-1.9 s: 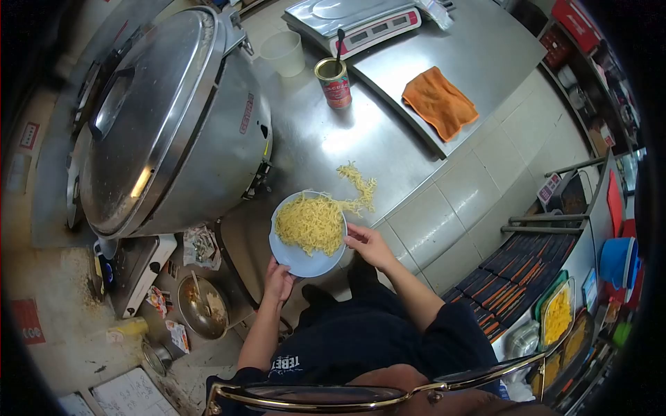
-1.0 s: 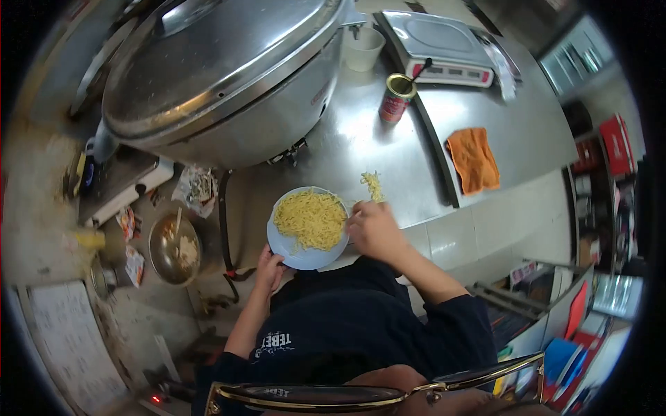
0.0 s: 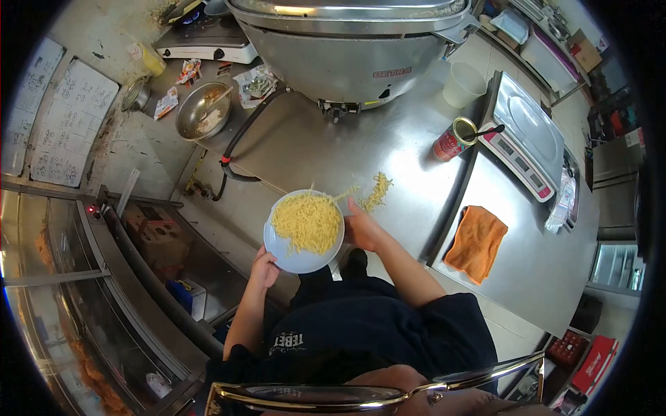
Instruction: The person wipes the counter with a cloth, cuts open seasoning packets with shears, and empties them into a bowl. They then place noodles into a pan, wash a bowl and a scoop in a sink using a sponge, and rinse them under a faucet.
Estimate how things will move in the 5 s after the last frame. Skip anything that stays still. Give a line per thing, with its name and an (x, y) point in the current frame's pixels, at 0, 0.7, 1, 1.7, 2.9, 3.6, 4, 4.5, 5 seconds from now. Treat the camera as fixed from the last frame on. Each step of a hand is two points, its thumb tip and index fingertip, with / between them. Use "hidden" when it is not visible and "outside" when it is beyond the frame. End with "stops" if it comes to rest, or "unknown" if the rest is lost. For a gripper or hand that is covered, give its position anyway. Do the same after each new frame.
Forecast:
light blue plate of noodles: (304, 231) (300, 216) (316, 198) (306, 183) (306, 149) stops
orange cloth: (477, 243) (477, 243) (477, 243) (477, 243) (421, 188) (371, 199) (357, 213) (355, 220) (376, 251)
small clump of loose noodles: (377, 192) (377, 192) (377, 192) (377, 192) (377, 192) (363, 212) hidden hidden hidden
left hand: (275, 254)/(276, 232) (273, 246)/(274, 224) (288, 229)/(287, 208) (286, 214)/(280, 194) (284, 173)/(276, 158) (322, 235)/(321, 225) (324, 224)/(337, 219) (321, 228)/(335, 226) (295, 237)/(308, 236)
right hand: (345, 199)/(328, 215) (355, 220)/(356, 190) (368, 244)/(368, 225) (308, 203)/(299, 192) (423, 174)/(419, 160) (377, 187)/(371, 184) (350, 235)/(344, 202) (349, 234)/(336, 211) (364, 254)/(361, 247)

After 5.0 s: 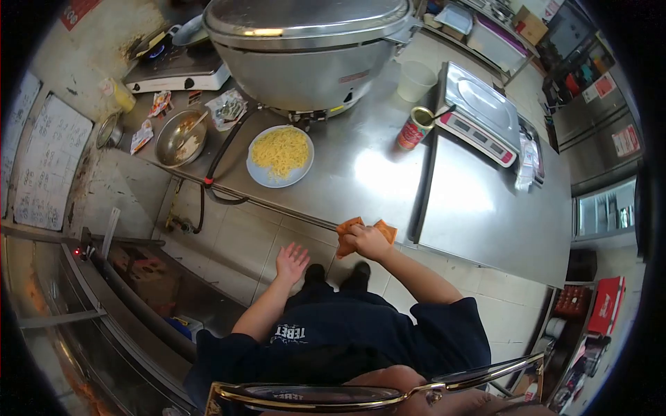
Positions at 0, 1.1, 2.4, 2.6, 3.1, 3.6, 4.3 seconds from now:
orange cloth: (363, 235) (575, 328) (589, 240) (571, 231) (578, 225) (582, 232) (591, 237)
left hand: (282, 242)/(294, 240) (560, 298)/(560, 296) (571, 260)/(574, 253) stops
right hand: (352, 242)/(348, 236) (572, 323)/(569, 321) (584, 229)/(580, 230) (565, 217)/(559, 217) (572, 213)/(568, 207) (576, 220)/(571, 220) (590, 213)/(591, 208)

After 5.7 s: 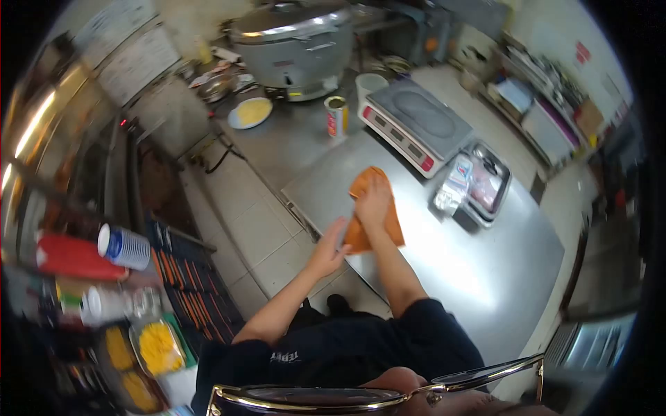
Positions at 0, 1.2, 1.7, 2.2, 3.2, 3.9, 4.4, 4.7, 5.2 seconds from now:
orange cloth: (374, 211) (279, 141) (278, 135) (271, 141) stops
black and orange sauce packets: hidden (220, 70) (220, 70) (221, 68) (206, 62) (194, 151) (310, 171) (369, 165) (382, 164)
left hand: (348, 243)/(344, 218) (209, 110)/(212, 104) (179, 140)/(182, 148) (218, 72)/(221, 68) (206, 59)/(212, 59) (194, 138)/(207, 149) (320, 158)/(331, 168) (373, 150)/(382, 163) (379, 145)/(388, 153)
right hand: (366, 190)/(371, 174) (279, 130)/(286, 121) (268, 131)/(274, 130) (202, 119)/(203, 121) (203, 65)/(207, 62) (192, 147)/(200, 152) (320, 164)/(320, 169) (382, 158)/(383, 165) (491, 160)/(491, 157)

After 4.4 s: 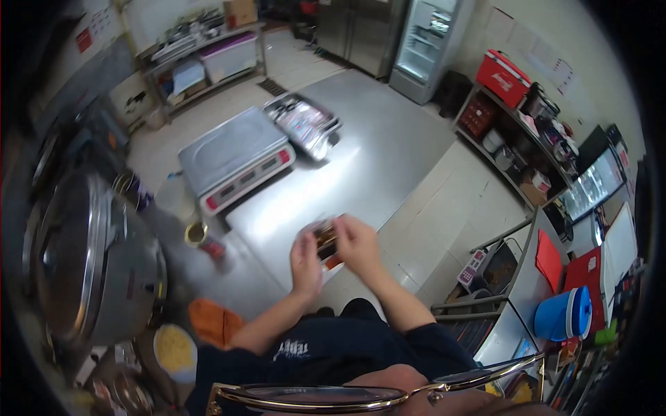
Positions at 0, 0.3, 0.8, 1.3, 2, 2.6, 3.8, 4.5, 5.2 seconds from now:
black and orange sauce packets: (326, 242) (309, 192) (292, 189) (255, 222) outside outside outside outside outside
black-handled kitchen shears: hidden (309, 90) (285, 100) (286, 107) outside hidden hidden hidden hidden
left hand: (308, 233)/(317, 225) (294, 186)/(304, 182) (274, 187)/(279, 184) (235, 233)/(238, 221) outside outside outside (90, 415)/(89, 415) outside/(94, 415)
right hand: (332, 224)/(331, 227) (310, 175)/(313, 178) (287, 102)/(284, 102) (292, 104)/(288, 105) outside outside outside/(102, 412) outside/(107, 404) outside/(104, 404)

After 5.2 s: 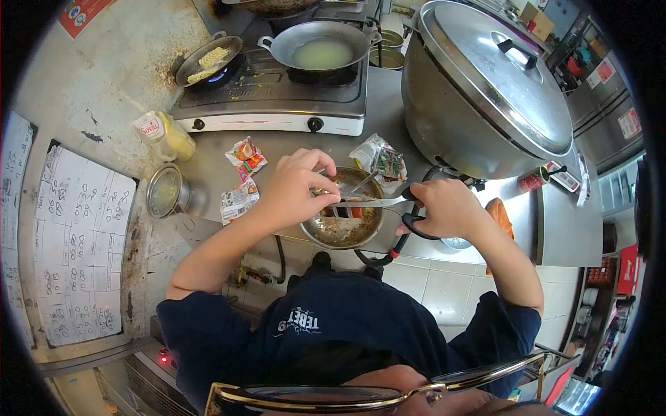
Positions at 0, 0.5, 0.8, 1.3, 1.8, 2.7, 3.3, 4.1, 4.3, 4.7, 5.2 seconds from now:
black-handled kitchen shears: (396, 202) (399, 207) (403, 210) (397, 214) (380, 208) (450, 254) (549, 227) (550, 218) stops
left hand: (332, 197)/(332, 191) (340, 200)/(341, 194) (345, 203)/(344, 197) (348, 209)/(349, 202) (348, 200)/(350, 196) (346, 207)/(343, 201) (355, 202)/(351, 200) (350, 200)/(351, 196) (335, 206)/(338, 199) (341, 205)/(340, 199) (341, 207)/(338, 207)
right hand: (405, 226)/(429, 201) (409, 232)/(434, 209) (409, 235)/(436, 209) (407, 234)/(429, 216) (391, 222)/(403, 208) (454, 267)/(460, 257) (549, 229)/(551, 230) (368, 213)/(369, 203) (366, 206)/(366, 200) (356, 202)/(355, 200) (354, 202)/(356, 198)

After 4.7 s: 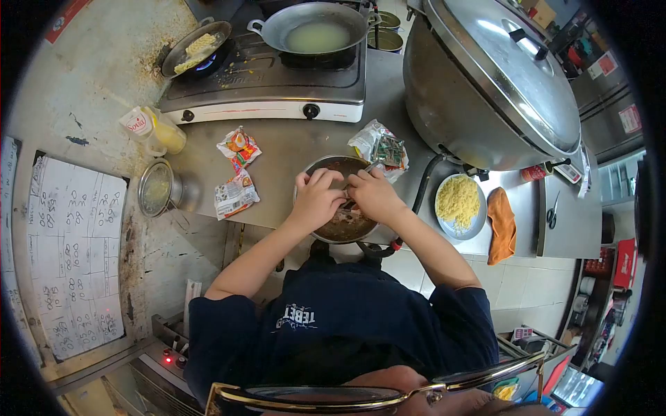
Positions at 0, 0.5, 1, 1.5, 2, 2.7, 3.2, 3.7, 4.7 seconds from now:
left hand: (341, 199)/(341, 193) (342, 200)/(338, 201) (352, 203)/(348, 200) (341, 198)/(340, 196) (344, 198)/(343, 199) (344, 196)/(343, 197) (343, 194)/(345, 195) (346, 195)/(346, 195) (312, 197)/(304, 173)

